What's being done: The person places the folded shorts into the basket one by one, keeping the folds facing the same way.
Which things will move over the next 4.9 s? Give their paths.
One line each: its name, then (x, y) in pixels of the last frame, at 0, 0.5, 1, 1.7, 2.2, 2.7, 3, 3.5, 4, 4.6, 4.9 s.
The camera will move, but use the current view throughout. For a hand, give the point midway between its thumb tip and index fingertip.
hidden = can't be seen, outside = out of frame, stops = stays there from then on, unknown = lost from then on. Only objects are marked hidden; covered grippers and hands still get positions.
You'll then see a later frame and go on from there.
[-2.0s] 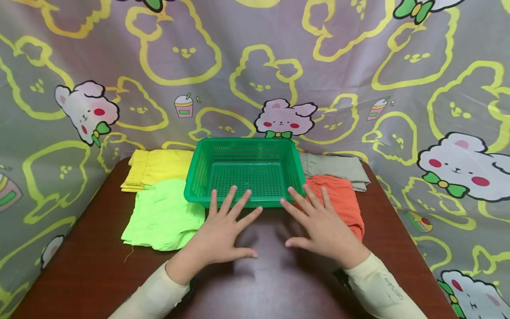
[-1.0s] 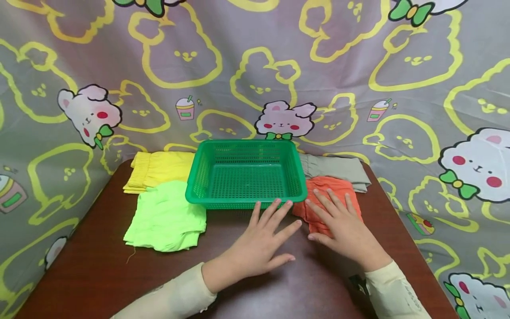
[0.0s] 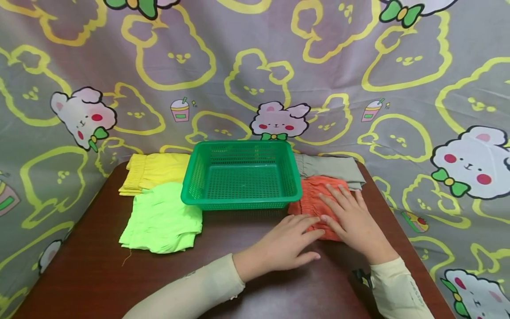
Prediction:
folded orange shorts: (323, 206) (323, 206) (323, 206) (323, 206) (323, 206) (323, 206) (324, 208) (325, 209) (325, 214) (325, 218) (324, 222)
left hand: (322, 245) (328, 237) (332, 230) (327, 228) (326, 231) (326, 232) (326, 232) (326, 236) (326, 245) (329, 250) (328, 254)
right hand: (321, 207) (331, 203) (335, 201) (336, 205) (335, 210) (335, 217) (334, 217) (336, 219) (336, 224) (337, 231) (337, 235)

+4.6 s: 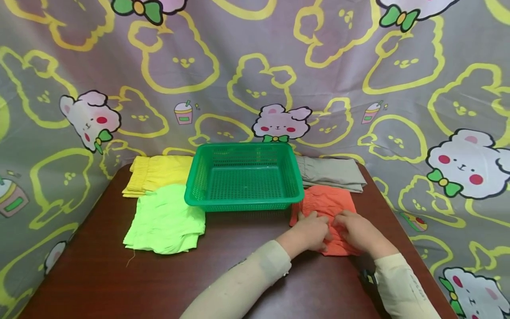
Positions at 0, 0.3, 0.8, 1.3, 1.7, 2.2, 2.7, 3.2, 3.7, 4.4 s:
folded orange shorts: (327, 218) (326, 222) (326, 229) (324, 234) (320, 237) (315, 240) (306, 244) (301, 244) (293, 247) (282, 247)
left hand: (330, 249) (330, 254) (329, 261) (328, 267) (325, 271) (321, 274) (312, 280) (305, 280) (296, 282) (285, 283)
right hand: (339, 231) (338, 235) (338, 243) (336, 249) (331, 252) (326, 254) (318, 257) (311, 257) (304, 259) (293, 259)

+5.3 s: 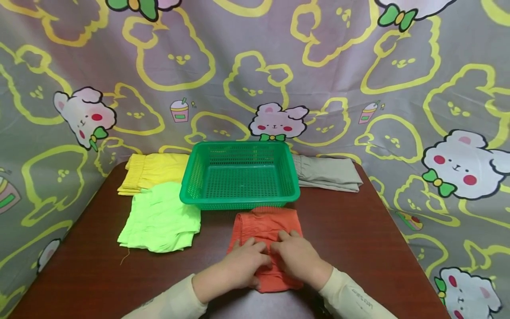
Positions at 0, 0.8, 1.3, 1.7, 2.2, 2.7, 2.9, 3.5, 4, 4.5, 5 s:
folded orange shorts: (267, 246) (260, 246) (256, 247) (251, 246) (251, 247) (252, 246) (252, 247) (253, 247) (253, 248) (256, 248) (257, 249)
left hand: (266, 282) (259, 282) (254, 282) (248, 281) (247, 280) (251, 274) (251, 272) (240, 239) (222, 236) (228, 236) (231, 233)
right hand: (275, 259) (268, 258) (263, 257) (256, 258) (263, 259) (279, 235) (285, 233) (286, 235) stops

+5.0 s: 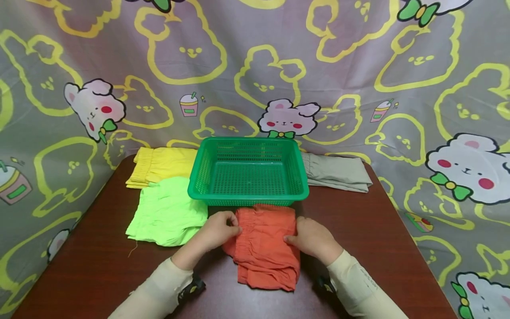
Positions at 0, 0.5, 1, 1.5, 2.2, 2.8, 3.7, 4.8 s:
left hand: (238, 229) (234, 228) (234, 229) (242, 230) (243, 227) (240, 222) (243, 222) (238, 217)

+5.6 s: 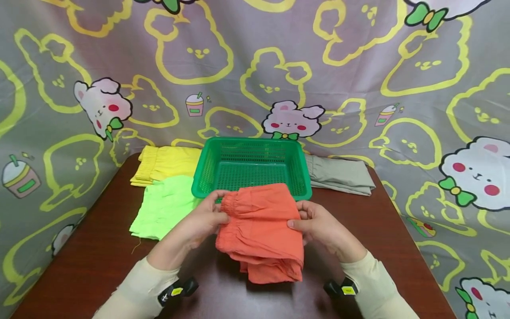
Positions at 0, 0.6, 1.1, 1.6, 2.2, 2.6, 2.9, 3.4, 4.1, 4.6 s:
folded orange shorts: (261, 230) (259, 215) (258, 199) (258, 180) (258, 168) (256, 164) stops
left hand: (231, 207) (225, 195) (228, 176) (230, 159) (237, 151) (235, 149) (237, 152) (234, 148) (232, 151) (233, 153)
right hand: (287, 219) (285, 204) (280, 193) (279, 173) (277, 160) (276, 157) (274, 154) (273, 153) (272, 156) (272, 158)

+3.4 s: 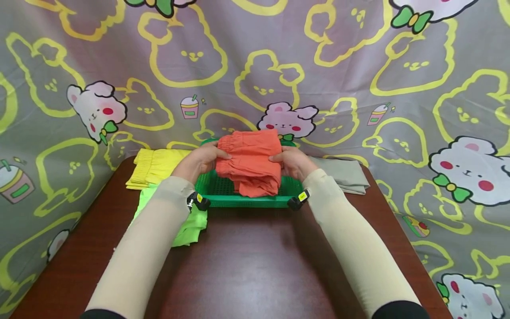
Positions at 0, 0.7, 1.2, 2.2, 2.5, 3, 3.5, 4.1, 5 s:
folded orange shorts: (249, 162) (248, 164) (248, 165) (250, 169) (250, 170) (250, 174) (250, 176) stops
left hand: (229, 149) (228, 153) (229, 155) (229, 160) (229, 161) (227, 165) (226, 167) (224, 168) (223, 178)
right hand: (269, 154) (267, 157) (267, 158) (270, 166) (271, 169) (270, 176) (270, 178) (270, 183) (272, 187)

